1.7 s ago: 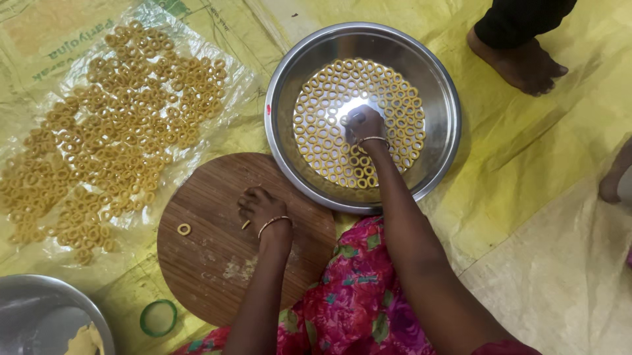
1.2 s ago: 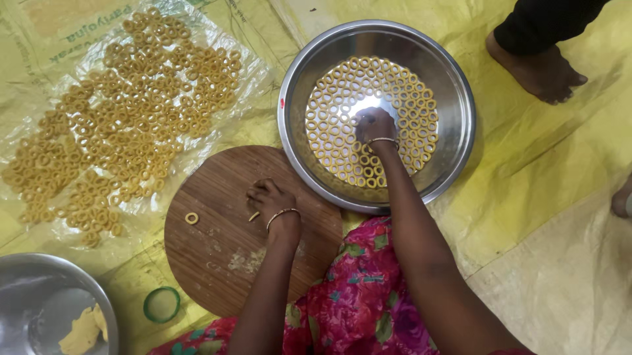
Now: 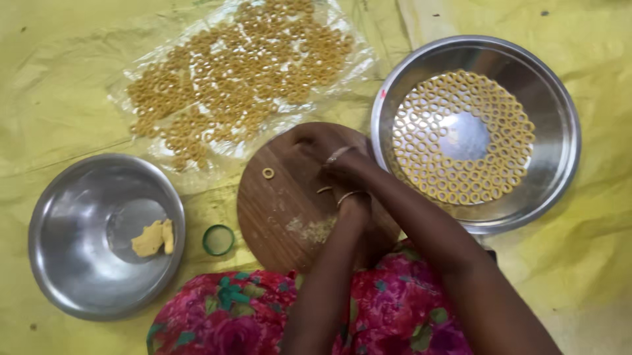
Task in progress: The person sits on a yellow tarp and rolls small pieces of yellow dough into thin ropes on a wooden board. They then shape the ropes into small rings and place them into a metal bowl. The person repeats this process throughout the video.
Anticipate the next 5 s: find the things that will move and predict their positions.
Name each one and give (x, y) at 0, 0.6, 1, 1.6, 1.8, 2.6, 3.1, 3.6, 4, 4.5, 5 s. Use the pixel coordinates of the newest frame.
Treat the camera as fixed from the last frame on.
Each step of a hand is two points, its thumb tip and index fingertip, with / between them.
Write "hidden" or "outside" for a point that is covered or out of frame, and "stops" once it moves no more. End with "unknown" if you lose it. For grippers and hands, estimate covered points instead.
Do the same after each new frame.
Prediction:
left hand: (356, 180)/(345, 167) (369, 183)/(361, 174) (347, 178)/(338, 166) (345, 179)/(337, 168) (346, 179)/(338, 167) (350, 181)/(341, 170) (349, 181)/(340, 170) (350, 180)/(342, 171) (350, 179)/(341, 170) (351, 179)/(344, 168) (355, 186)/(348, 153)
right hand: (301, 148)/(298, 141) (263, 164)/(264, 157) (425, 128)/(425, 121) (448, 142)/(451, 140) (448, 140)/(451, 140) (458, 139)/(454, 138) (458, 141)/(456, 138) (455, 139)/(454, 138) (455, 138)/(454, 138) (463, 134)/(459, 134) (413, 145)/(413, 140)

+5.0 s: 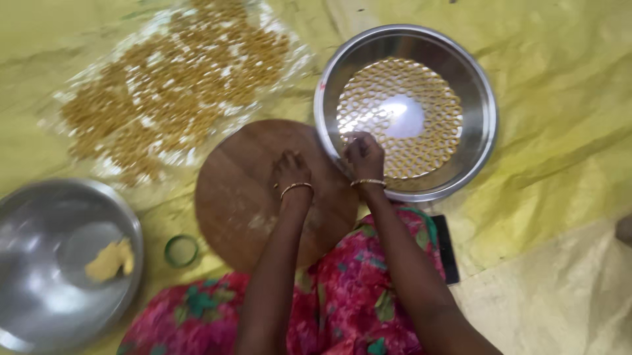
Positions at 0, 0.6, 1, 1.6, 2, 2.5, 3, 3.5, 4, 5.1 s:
yellow dough rope: (284, 188) (292, 180) (259, 191) (247, 170) (253, 179) (260, 183) (255, 169) (259, 162) (273, 173) (262, 154)
left hand: (306, 188)/(295, 158) (266, 239)/(227, 205) (274, 235)/(221, 199) (272, 234)/(224, 198) (270, 227)/(220, 193) (272, 226)/(223, 191) stops
right hand: (352, 141)/(352, 137) (304, 178)/(301, 173) (275, 193)/(271, 182) (246, 180)/(250, 146) (261, 198)/(264, 166) (272, 203)/(272, 172) (264, 181)/(267, 149) (265, 166)/(271, 135) (295, 179)/(297, 153) (273, 158)/(277, 130)

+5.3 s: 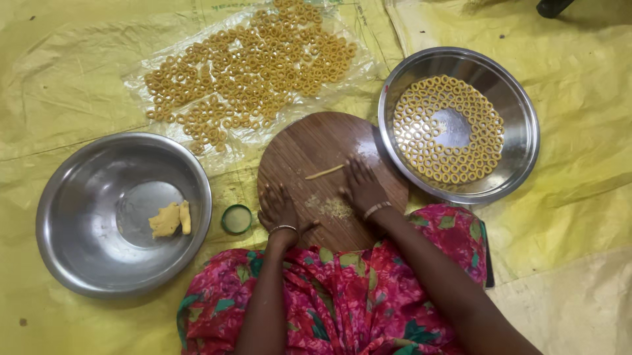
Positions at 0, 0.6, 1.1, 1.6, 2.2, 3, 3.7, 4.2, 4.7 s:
yellow dough rope: (327, 172) (327, 167) (327, 155) (333, 175) (334, 173) (333, 172) (340, 156) (344, 146) (327, 156)
left hand: (320, 226)/(279, 185) (319, 225)/(277, 184) (319, 226)/(277, 184) (319, 225)/(277, 184) (321, 226)/(278, 185) (322, 225)/(279, 185) (321, 227)/(279, 185) (309, 186)/(307, 183) (321, 165)/(320, 165)
right hand: (342, 187)/(348, 160) (344, 181)/(351, 155) (342, 160)/(351, 136) (357, 191)/(361, 171) (339, 197)/(343, 169) (329, 199)/(326, 180) (357, 132)/(360, 121) (353, 166)/(354, 163) (342, 173)/(338, 170)

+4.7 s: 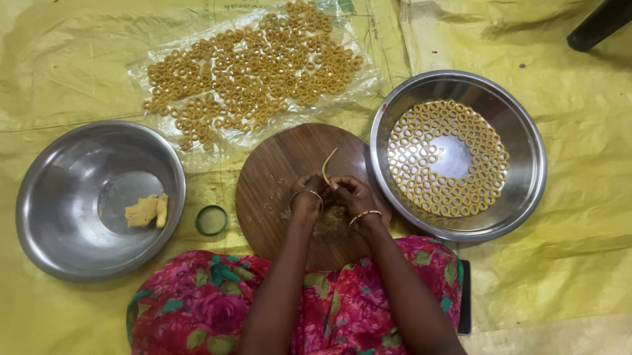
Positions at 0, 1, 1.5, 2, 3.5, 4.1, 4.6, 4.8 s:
yellow dough rope: (325, 166) (341, 170) (341, 171) (324, 187) hidden hidden hidden hidden
left hand: (319, 173)/(320, 174) (323, 179)/(326, 178) (328, 182)/(325, 180) (322, 185)/(322, 177) stops

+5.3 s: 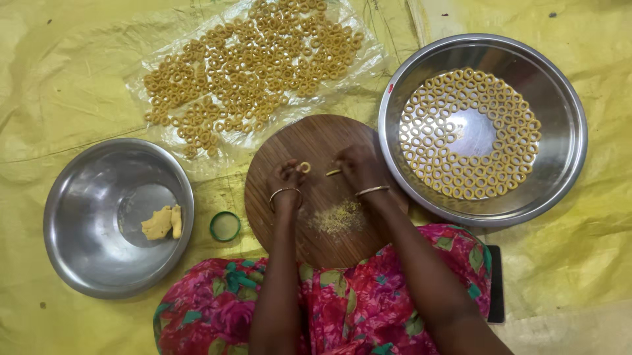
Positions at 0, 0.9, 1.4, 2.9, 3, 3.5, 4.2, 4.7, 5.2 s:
yellow dough rope: (334, 173) (331, 153) (330, 153) (342, 163) hidden hidden hidden hidden hidden
left hand: (299, 166)/(295, 161) (316, 160)/(319, 158) (319, 153)/(320, 152) (327, 166)/(325, 162) (319, 163)/(316, 161) (320, 159)/(320, 157) (329, 165)/(329, 166) (329, 167)/(323, 158) (325, 164)/(322, 156)

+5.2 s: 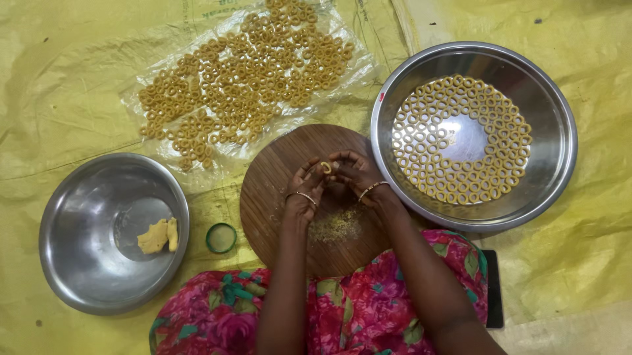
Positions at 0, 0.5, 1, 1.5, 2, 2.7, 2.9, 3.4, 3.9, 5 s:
left hand: (321, 169)/(318, 161) (321, 168)/(316, 161) (323, 169)/(319, 161) (323, 167)/(318, 159) (322, 171)/(316, 162) (341, 206)/(337, 192) (345, 199)/(347, 192) (354, 203)/(354, 202) (353, 200)/(354, 201) (370, 192)/(370, 193)
right hand: (336, 166)/(333, 159) (336, 163)/(332, 157) (337, 165)/(335, 157) (336, 166)/(334, 158) (335, 168)/(334, 164) (391, 143)/(395, 140) (463, 133)/(464, 130) (463, 127)/(465, 124) (464, 124)/(464, 121) (328, 158)/(323, 152)

